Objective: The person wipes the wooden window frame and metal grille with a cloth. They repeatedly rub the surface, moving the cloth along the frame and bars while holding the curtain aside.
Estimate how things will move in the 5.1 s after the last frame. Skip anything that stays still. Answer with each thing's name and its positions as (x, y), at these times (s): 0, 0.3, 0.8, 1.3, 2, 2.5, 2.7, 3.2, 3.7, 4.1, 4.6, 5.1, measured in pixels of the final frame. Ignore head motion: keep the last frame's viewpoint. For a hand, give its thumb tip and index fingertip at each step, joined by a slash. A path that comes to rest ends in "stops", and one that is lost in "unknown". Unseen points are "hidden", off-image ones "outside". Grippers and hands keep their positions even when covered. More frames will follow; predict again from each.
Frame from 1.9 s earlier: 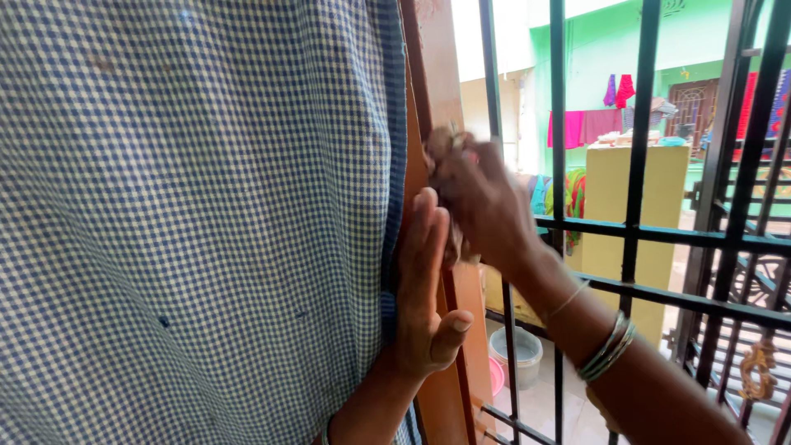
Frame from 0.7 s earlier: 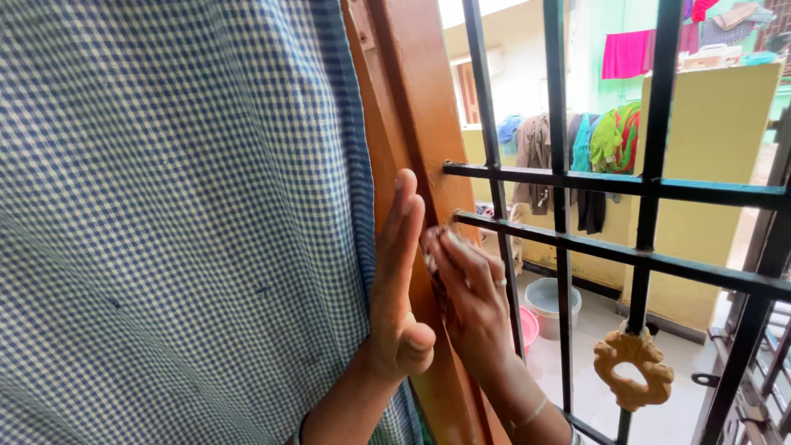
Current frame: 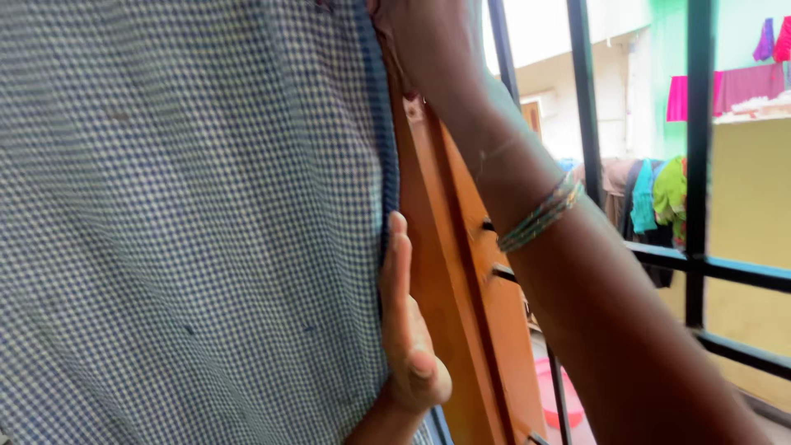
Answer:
crumpled beige and red cloth: (393, 43) (389, 58) (459, 297) outside (482, 324) outside outside (479, 316) (527, 421) (514, 287) (495, 333) (522, 299)
left hand: (409, 358)/(400, 236) (401, 356)/(399, 240) (418, 372)/(407, 239) outside/(449, 344) outside/(451, 360) outside/(479, 386) outside/(468, 385) outside/(454, 385) outside/(456, 392) outside/(439, 386) (412, 442)/(423, 359) (478, 409)/(473, 332)
right hand: outside (401, 24)/(389, 29) (461, 293)/(458, 251) outside/(497, 435) (497, 354)/(476, 313) outside/(510, 444) outside (477, 346)/(489, 301) outside/(515, 418) (496, 344)/(499, 331) (504, 376)/(498, 374) (523, 287)/(523, 274)

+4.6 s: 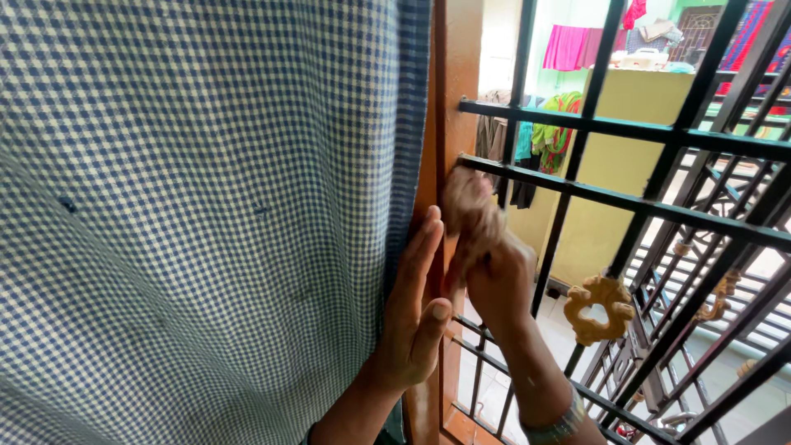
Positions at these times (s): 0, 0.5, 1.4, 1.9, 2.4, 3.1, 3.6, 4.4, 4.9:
crumpled beige and red cloth: (472, 213) (546, 166) (484, 160) (463, 169) (470, 204) (464, 191) (460, 133) (456, 157) (461, 139)
left hand: (439, 304)/(435, 225) (502, 270)/(488, 200) (452, 242)/(442, 200) (475, 265)/(454, 216) (438, 269)/(446, 217) (432, 259)/(463, 224) (428, 229)/(446, 180) (435, 254)/(462, 217) (415, 270)/(454, 223)
right hand: (475, 252)/(472, 250) (548, 155)/(557, 139) (464, 158)/(470, 161) (449, 143)/(446, 123) (463, 174)/(467, 135) (459, 214)/(452, 205) (460, 124)/(449, 91) (457, 170)/(450, 133) (452, 167)/(459, 148)

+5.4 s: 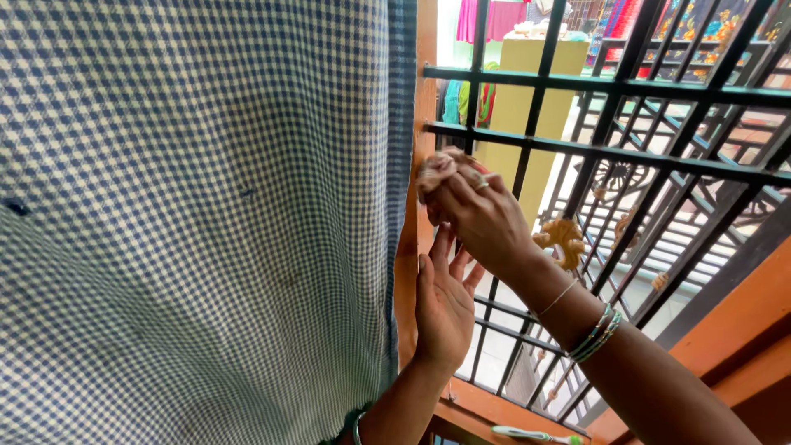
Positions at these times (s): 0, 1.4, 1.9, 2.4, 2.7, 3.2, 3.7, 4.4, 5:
crumpled beige and red cloth: (441, 177) (502, 116) (506, 132) (523, 78) (453, 46) (448, 72) (530, 100) (492, 106) (595, 151)
left hand: (422, 259)/(450, 220) (490, 166)/(475, 120) (505, 192)/(476, 141) (499, 204)/(469, 155) (493, 186)/(449, 137) (455, 187)/(425, 140) (464, 211)/(465, 159) (475, 205)/(472, 166) (499, 242)/(502, 207)
right hand: (447, 210)/(433, 189) (496, 153)/(504, 118) (500, 167)/(504, 140) (521, 121)/(519, 81) (452, 66)/(450, 41) (434, 116)/(432, 88) (528, 160)/(509, 119) (475, 136)/(485, 81) (575, 198)/(580, 151)

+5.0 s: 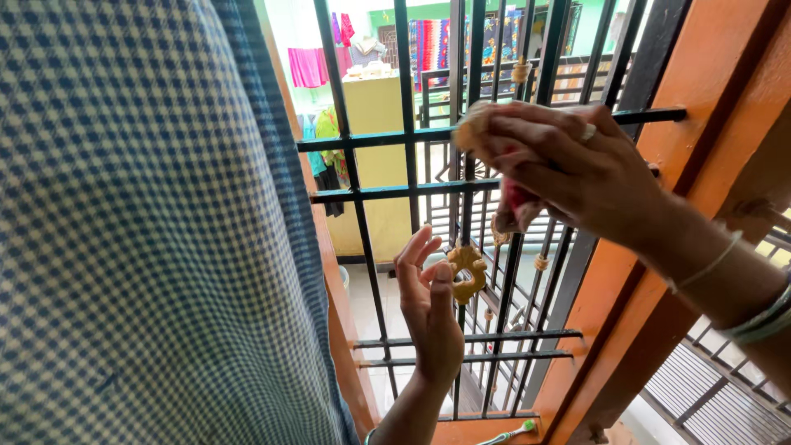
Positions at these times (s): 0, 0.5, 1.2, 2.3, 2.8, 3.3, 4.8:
crumpled beige and red cloth: (497, 158) (453, 158) (474, 152) (646, 173) (585, 148) (634, 154) (670, 193)
left hand: (443, 267)/(429, 232) (467, 262)/(451, 226) (468, 271)/(450, 233) (598, 264)/(573, 228) (639, 251)/(597, 217) (638, 265)/(605, 228) (660, 258)/(638, 223)
right hand: (494, 204)/(486, 162) (451, 170)/(443, 142) (473, 166)/(450, 132) (608, 169)/(650, 102) (608, 92)/(617, 76) (588, 173)/(636, 112) (662, 189)/(682, 144)

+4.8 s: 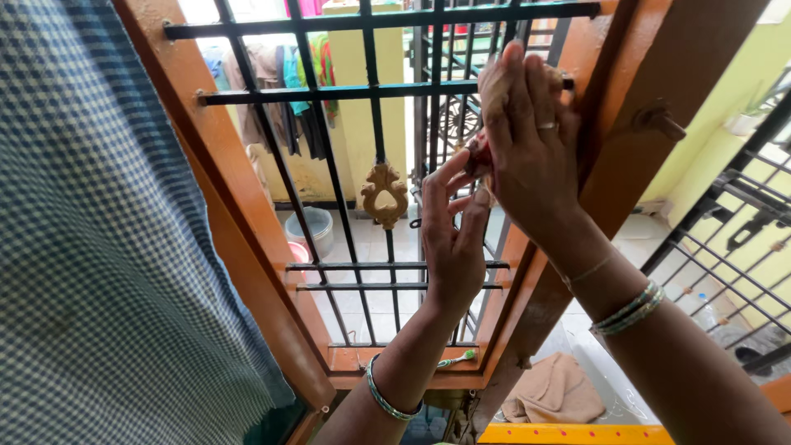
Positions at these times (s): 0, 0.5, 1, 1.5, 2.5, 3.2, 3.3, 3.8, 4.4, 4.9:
crumpled beige and red cloth: (492, 124) (538, 90) (555, 105) (553, 126) (515, 245) (530, 114) (528, 119) (480, 257) (457, 173) (446, 148)
left hand: (480, 194)/(466, 158) (491, 203)/(476, 154) (486, 211)/(478, 169) (499, 219)/(491, 181) (444, 220)/(450, 214) (510, 128)/(511, 101) (509, 127)/(511, 107) (468, 266)/(469, 253) (417, 189)/(421, 159) (433, 176)/(430, 149)
right hand: (491, 119)/(491, 66) (564, 39)/(569, 8) (549, 128)/(559, 76) (554, 88)/(585, 70) (563, 248)/(561, 216) (534, 111)/(542, 102) (527, 106)/(535, 100) (469, 265)/(486, 257) (478, 179)/(497, 157) (448, 156)/(457, 145)

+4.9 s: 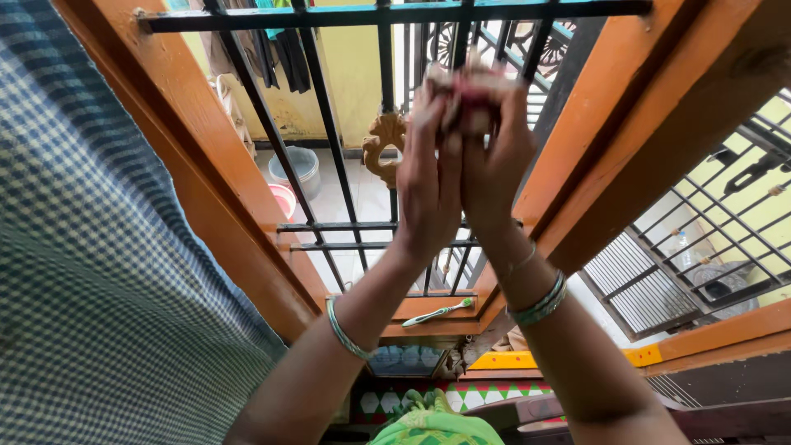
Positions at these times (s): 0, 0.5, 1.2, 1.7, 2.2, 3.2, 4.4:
crumpled beige and red cloth: (465, 99) (438, 235) (481, 258) (496, 227) (478, 273) (520, 227) (552, 206)
left hand: (448, 137)/(444, 101) (430, 257)/(433, 234) (454, 264)/(445, 260) (488, 239)/(491, 215) (475, 285)/(479, 268) (518, 254)/(525, 243) (541, 259)/(539, 232)
right hand: (466, 109)/(478, 94) (441, 244)/(452, 227) (510, 260)/(510, 239) (496, 234)/(523, 198) (485, 281)/(487, 259) (525, 242)/(524, 210) (547, 230)/(553, 206)

